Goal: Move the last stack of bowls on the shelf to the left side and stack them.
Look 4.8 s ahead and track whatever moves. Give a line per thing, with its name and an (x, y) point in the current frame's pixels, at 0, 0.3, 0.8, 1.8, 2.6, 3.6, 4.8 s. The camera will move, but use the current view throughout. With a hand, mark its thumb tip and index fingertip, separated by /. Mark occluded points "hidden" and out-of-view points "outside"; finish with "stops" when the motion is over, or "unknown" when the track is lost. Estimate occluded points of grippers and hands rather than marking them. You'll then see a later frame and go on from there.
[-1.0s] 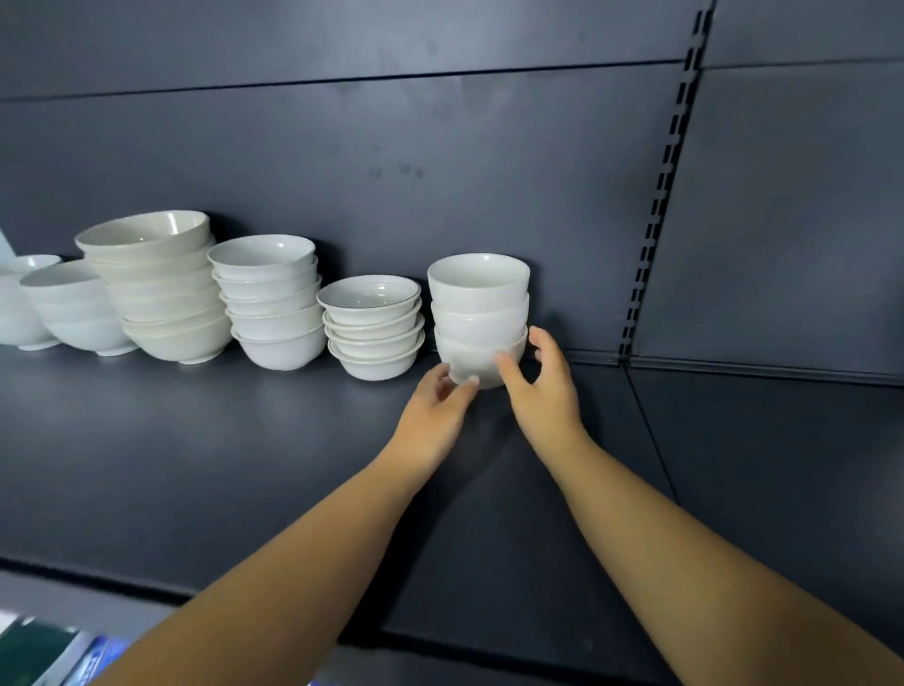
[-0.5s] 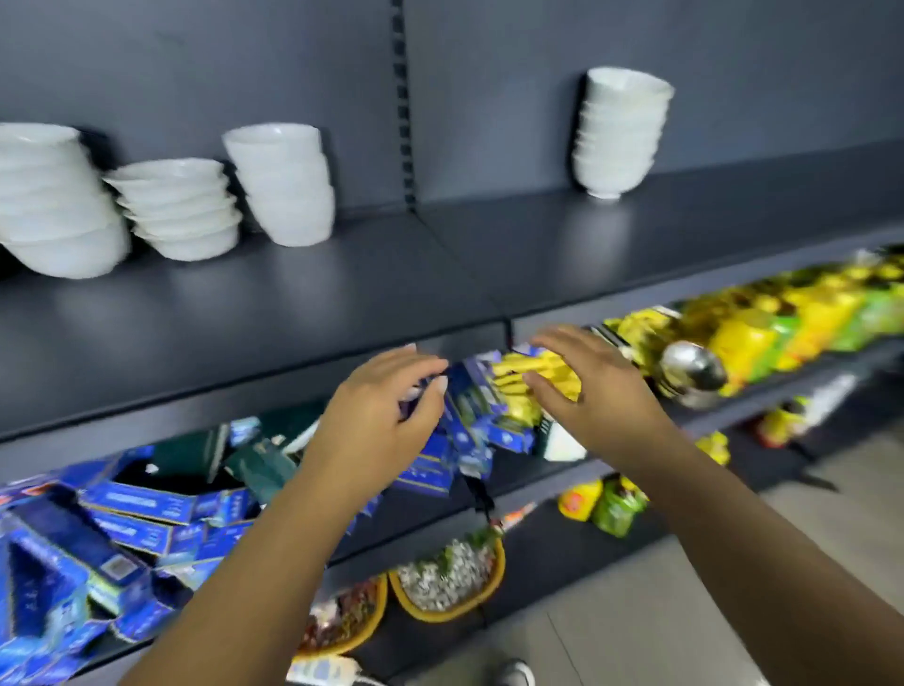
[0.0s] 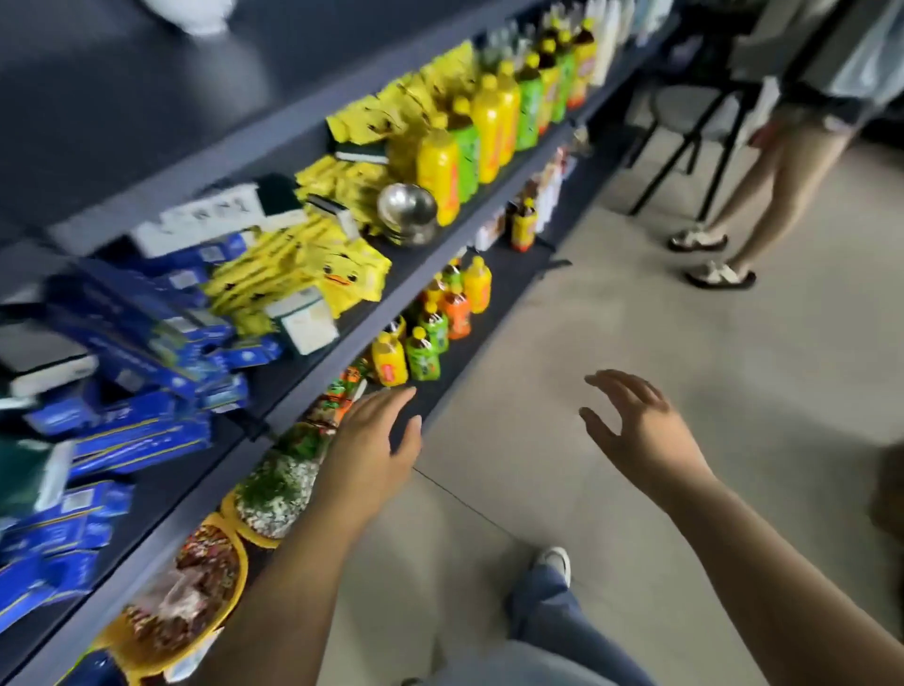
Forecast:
stack of six cream-white bowls: (191, 11) (191, 11) (191, 11) outside outside outside outside
left hand: (419, 416)/(411, 394) (547, 364)/(526, 364) (467, 188)/(451, 195) outside outside outside outside
right hand: (581, 423)/(586, 391) (668, 396)/(670, 373) (541, 188)/(538, 176) outside outside outside outside

